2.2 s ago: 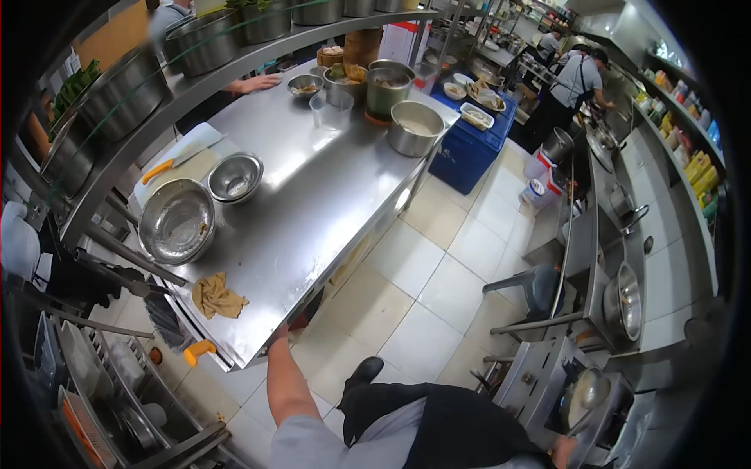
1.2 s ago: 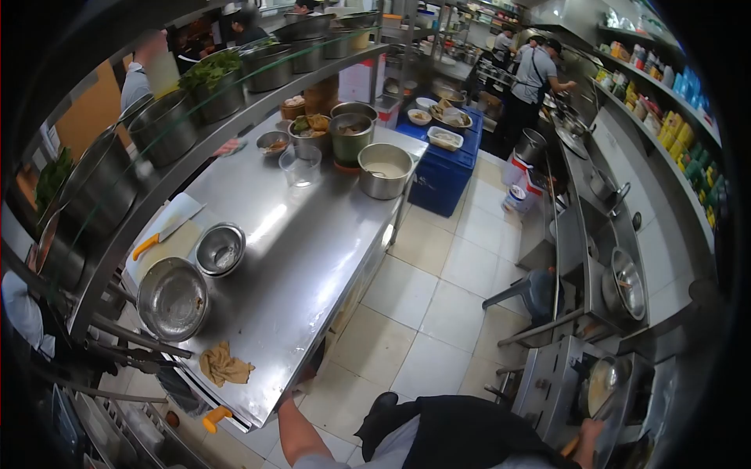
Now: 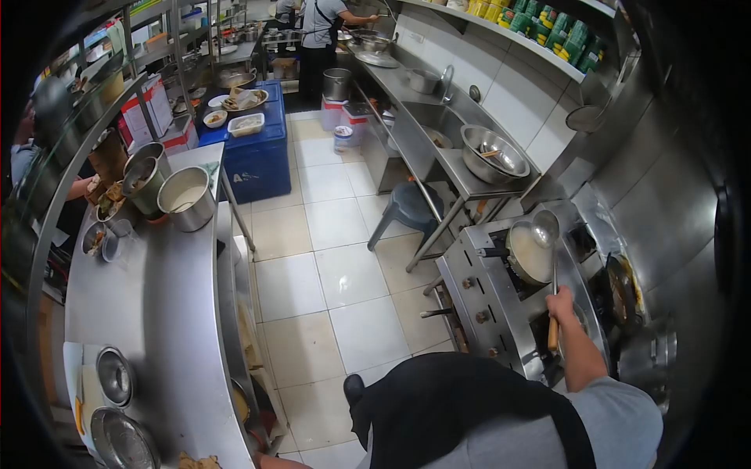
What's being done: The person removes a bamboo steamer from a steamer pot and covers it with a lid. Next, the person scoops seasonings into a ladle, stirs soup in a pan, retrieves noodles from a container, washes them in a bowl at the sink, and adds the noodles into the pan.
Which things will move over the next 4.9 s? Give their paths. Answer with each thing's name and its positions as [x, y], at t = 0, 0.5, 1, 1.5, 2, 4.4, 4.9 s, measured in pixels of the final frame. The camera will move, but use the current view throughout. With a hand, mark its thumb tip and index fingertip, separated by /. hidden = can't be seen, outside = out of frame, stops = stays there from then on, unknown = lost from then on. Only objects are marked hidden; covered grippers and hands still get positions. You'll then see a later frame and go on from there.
left hand: [258, 426]/[258, 426] [256, 427]/[257, 427] [253, 428]/[255, 427] [252, 428]/[254, 426] [460, 279]/[461, 278] unknown

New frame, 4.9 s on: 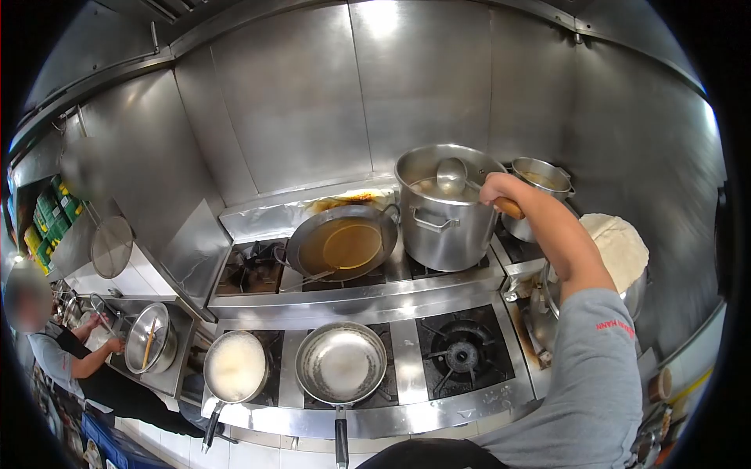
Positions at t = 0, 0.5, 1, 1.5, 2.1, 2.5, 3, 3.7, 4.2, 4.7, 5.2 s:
steel ladle with wooden handle: hidden [481, 176] [307, 311] [253, 409] [349, 405] hidden hidden hidden hidden hidden hidden

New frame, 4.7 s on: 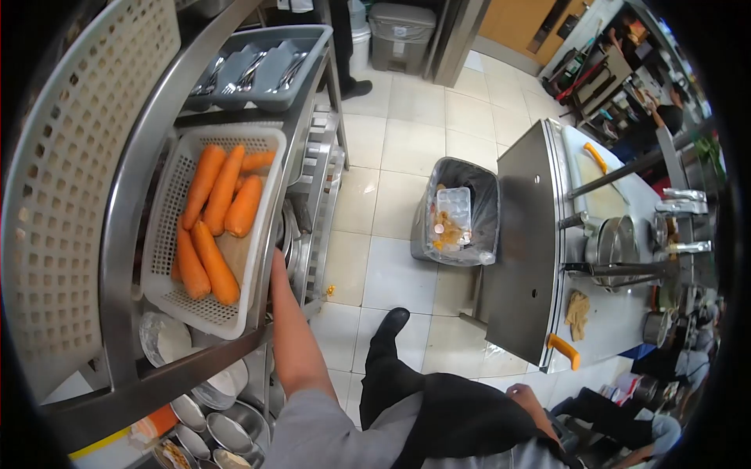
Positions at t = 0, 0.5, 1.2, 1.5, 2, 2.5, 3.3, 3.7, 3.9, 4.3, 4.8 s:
steel mixing bowl: hidden [276, 260] [359, 277] [566, 335] [605, 317] stops
translucent plastic noodle container: [554, 329] [554, 329] [554, 329] [554, 329] [554, 329] [519, 333] [510, 364] [508, 358] stops
bunch of white rice noodles: hidden hidden hidden hidden hidden hidden [504, 356] [504, 356] [504, 356] [504, 356] [527, 353]
left hand: [269, 243]/[266, 241] [273, 282]/[266, 275] [357, 314]/[351, 309] [548, 381]/[556, 378] [599, 349]/[605, 342] [536, 393]/[543, 387] [526, 355]/[528, 356] [523, 345]/[526, 343] [521, 345]/[524, 342] [523, 347]/[526, 344] [526, 352]/[530, 348]
right hand: [506, 393]/[507, 393] [500, 388]/[498, 388] [502, 430]/[497, 431] [488, 419]/[482, 421] [510, 376]/[504, 379] [521, 337]/[515, 338] [514, 384]/[510, 386] [515, 384]/[513, 386] [522, 379]/[524, 383] [503, 353]/[512, 355] [521, 359]/[526, 361]

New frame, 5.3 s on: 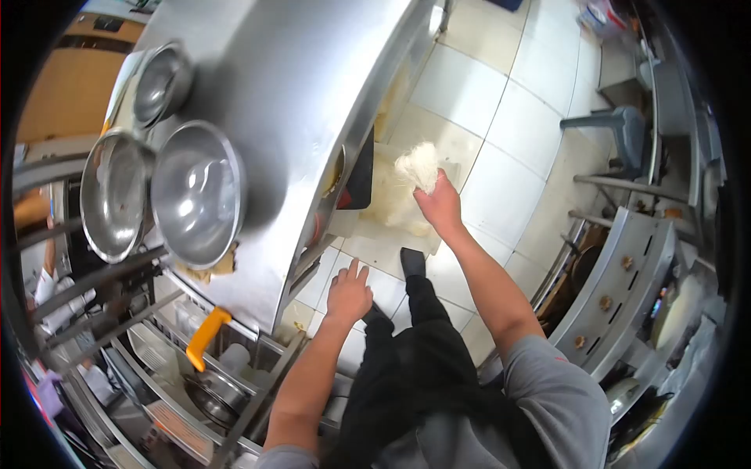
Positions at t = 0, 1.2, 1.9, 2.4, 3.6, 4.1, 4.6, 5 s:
steel mixing bowl: [197, 195] [197, 195] [208, 197] [306, 207] [508, 194] [505, 194] [496, 206] [496, 206]
bunch of white rice noodles: [419, 166] [161, 209] [194, 184] [235, 201] [506, 195] [503, 195] [494, 206] [494, 207]
left hand: [367, 289]/[365, 267] [143, 194]/[156, 172] [199, 219]/[184, 192] [306, 194]/[303, 175] [399, 206]/[400, 211] [402, 203]/[396, 186] [402, 204]/[401, 196] [405, 181]/[402, 176]
right hand: [417, 189]/[429, 176] [142, 194]/[155, 178] [227, 216]/[230, 183] [348, 247]/[354, 189] [526, 213]/[524, 200] [522, 214]/[521, 201] [514, 224]/[512, 212] [513, 224]/[512, 212]

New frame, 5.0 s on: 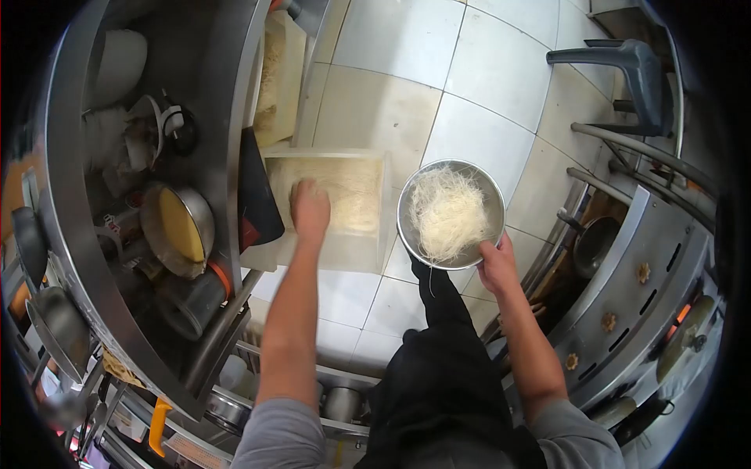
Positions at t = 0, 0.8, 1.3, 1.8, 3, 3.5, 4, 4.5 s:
steel mixing bowl: [451, 215] [444, 220] [454, 214] [446, 217] [419, 221] [451, 227] [456, 227] [458, 226]
bunch of white rice noodles: [448, 215] [443, 218] [451, 211] [443, 213] [422, 222] [451, 223] stops
left hand: [319, 192]/[316, 185] [311, 229]/[305, 233] [346, 214]/[323, 207] [376, 213]/[368, 214] [387, 234]/[376, 215] [344, 175]/[352, 151] [353, 212]/[353, 195] [377, 206]/[369, 176]
right hand: [478, 243]/[479, 218] [472, 245]/[472, 221] [478, 235]/[479, 214] [472, 238]/[471, 217] [455, 241]/[459, 205] [483, 244]/[483, 214] [486, 250]/[485, 221] [483, 246]/[484, 222]

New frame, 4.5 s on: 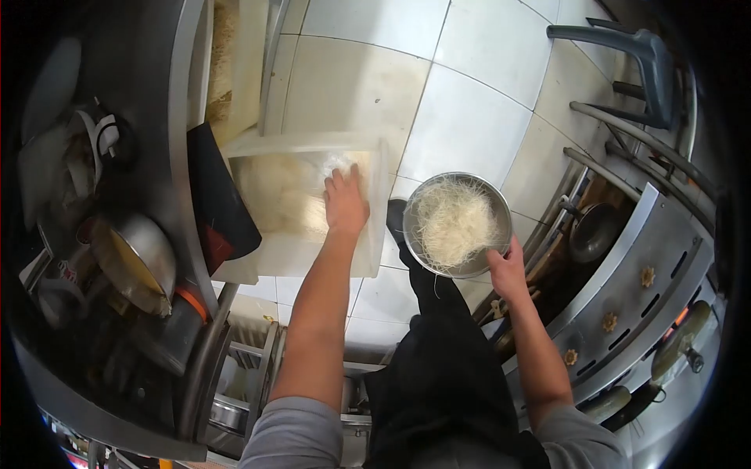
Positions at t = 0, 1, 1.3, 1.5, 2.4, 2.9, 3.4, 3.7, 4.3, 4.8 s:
steel mixing bowl: [458, 225] [445, 235] [422, 242] [446, 244] [455, 261] [640, 376] [672, 290] hidden hidden hidden
bunch of white rice noodles: [454, 223] [441, 233] [423, 242] [444, 243] [459, 258] [636, 379] [669, 292] hidden hidden hidden
left hand: [361, 201]/[350, 166] [325, 213]/[314, 200] [391, 266]/[374, 241] [342, 204]/[326, 181] [441, 303]/[433, 269] [287, 418]/[259, 398] [223, 461]/[161, 407] unknown
right hand: [489, 252]/[489, 223] [481, 254]/[478, 221] [466, 264]/[465, 224] [485, 266]/[483, 230] [497, 279]/[496, 236] [635, 395]/[655, 346] [662, 334]/[670, 292] [701, 327]/[710, 276] unknown

